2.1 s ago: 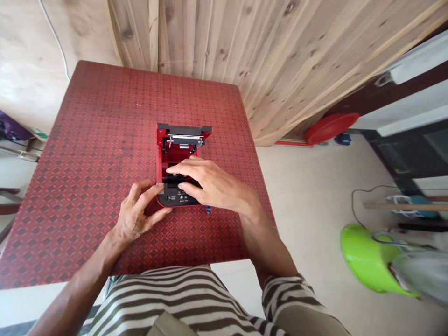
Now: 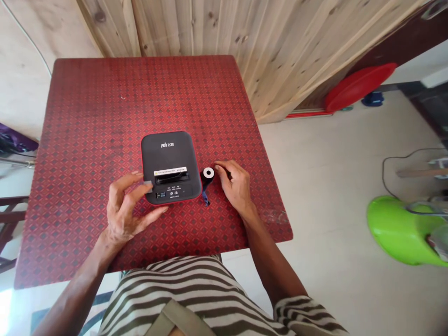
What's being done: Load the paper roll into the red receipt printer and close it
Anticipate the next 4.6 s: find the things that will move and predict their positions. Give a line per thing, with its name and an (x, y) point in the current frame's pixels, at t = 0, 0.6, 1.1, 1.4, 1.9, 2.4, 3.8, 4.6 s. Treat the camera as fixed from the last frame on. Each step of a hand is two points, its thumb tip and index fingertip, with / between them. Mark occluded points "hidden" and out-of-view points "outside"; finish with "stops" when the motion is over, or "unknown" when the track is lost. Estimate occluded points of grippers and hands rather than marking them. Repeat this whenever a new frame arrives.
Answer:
black paper roll with white core: hidden hidden hidden (168, 165) (164, 164) (163, 164) (197, 148) (197, 148)
black paper roll with white core: (207, 175) (207, 175) (207, 175) (207, 175) hidden hidden (207, 172) (165, 167)
right hand: (218, 164)/(213, 166) (215, 164)/(210, 166) (215, 165)/(210, 167) (215, 160)/(210, 159) (161, 154)/(160, 157) (167, 166)/(164, 163) (207, 180)/(204, 172) (172, 162)/(168, 168)

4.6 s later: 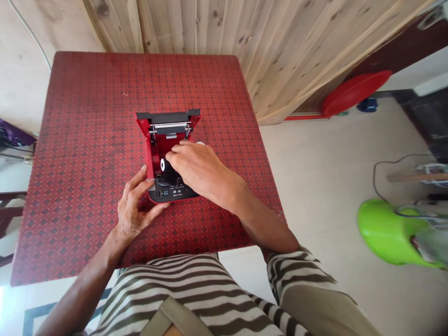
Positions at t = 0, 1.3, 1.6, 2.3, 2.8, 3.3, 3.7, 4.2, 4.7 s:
left hand: (167, 202)/(153, 181) (162, 205)/(147, 179) (149, 176)/(134, 143) (151, 173)/(145, 156) (160, 145)/(158, 107) (178, 207)/(175, 168) (175, 205)/(172, 169) (162, 199)/(154, 183) (164, 201)/(153, 184)
right hand: (175, 161)/(170, 167) (172, 172)/(164, 181) (172, 169)/(164, 177) (174, 169)/(166, 179) (178, 187)/(167, 184) (180, 191)/(168, 187) (208, 183)/(199, 175) (225, 175)/(217, 176) (220, 177)/(216, 176)

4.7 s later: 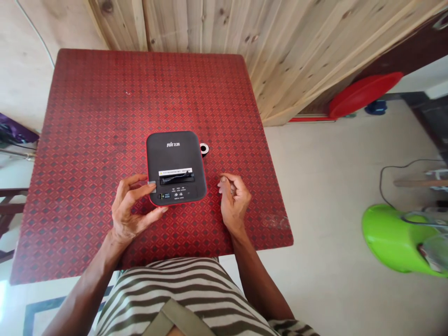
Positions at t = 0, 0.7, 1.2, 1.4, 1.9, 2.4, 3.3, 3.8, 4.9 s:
black paper roll with white core: (204, 150) (204, 150) (204, 150) (204, 150) (204, 150) (204, 150) (241, 131) (172, 163) (167, 166)
black paper roll with white core: hidden (169, 166) (167, 164) (176, 162) (225, 183) (206, 179) stops
right hand: (223, 179)/(218, 178) (172, 159)/(168, 162) (170, 158)/(164, 156) (180, 165)/(172, 158) (218, 189)/(220, 178) (206, 185)/(203, 175) (225, 141)/(225, 127) (177, 172)/(170, 162) (169, 176)/(162, 179)

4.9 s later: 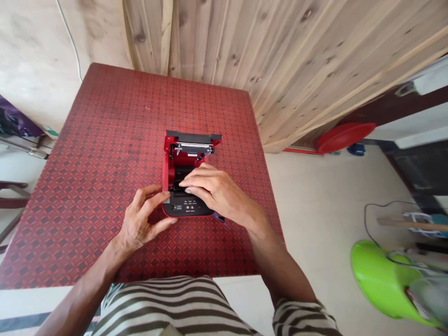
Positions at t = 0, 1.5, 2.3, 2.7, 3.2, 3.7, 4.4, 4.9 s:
black paper roll with white core: (183, 178) hidden hidden hidden (187, 178) (182, 177) (238, 158) (217, 166)
left hand: (174, 216)/(168, 194) (190, 218)/(199, 181) (175, 213)/(169, 195) (176, 213)/(169, 195) stops
right hand: (185, 187)/(177, 189) (223, 189)/(215, 186) (217, 177)/(210, 180) (216, 177)/(210, 180) (217, 175)/(212, 175) (184, 163)/(175, 164) (223, 165)/(231, 152) (208, 174)/(214, 164)

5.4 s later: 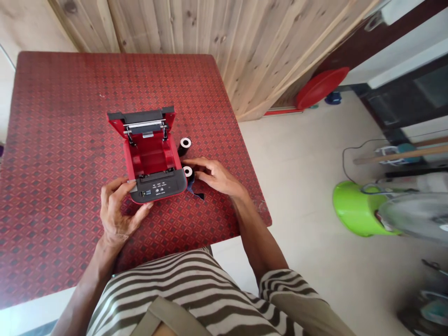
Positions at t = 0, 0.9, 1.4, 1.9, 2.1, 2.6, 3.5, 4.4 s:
red receipt printer with black hinged lid: (150, 158) (150, 158) (150, 158) (150, 158) (150, 158) (155, 162) (155, 165) (156, 166)
black paper roll with white core: (188, 174) (155, 165) (152, 166) (146, 166) (147, 166) hidden hidden hidden
left hand: (151, 200)/(133, 181) (150, 202)/(133, 183) (151, 202)/(134, 182) (149, 205)/(133, 184) (138, 196)/(119, 167) (146, 182)/(138, 143) (151, 203)/(133, 180) (149, 200)/(134, 183)
right hand: (195, 173)/(181, 163) (163, 165)/(151, 162) (154, 156)/(154, 162) (152, 176)/(140, 175) (154, 176)/(149, 180) (163, 184)/(155, 182) (194, 187)/(189, 187) (189, 184)/(183, 187)

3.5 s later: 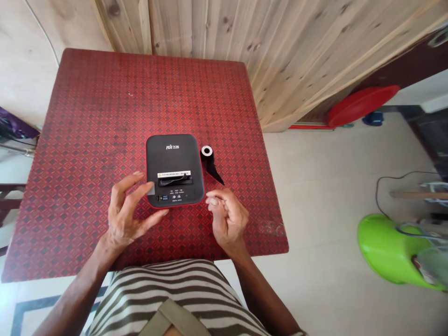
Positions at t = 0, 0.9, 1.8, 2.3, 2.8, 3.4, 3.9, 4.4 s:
black paper roll with white core: (206, 154) (206, 154) (206, 154) (206, 154) (206, 154) (206, 154) (217, 152) (169, 165)
black paper roll with white core: hidden hidden (169, 167) (167, 163) (214, 193) (206, 193) (206, 193) hidden
right hand: (212, 198)/(206, 198) (206, 194)/(198, 195) (169, 158)/(164, 159) (173, 163)/(165, 159) (208, 198)/(211, 187) (233, 162)/(228, 155) (208, 162)/(205, 146) (174, 162)/(169, 162)

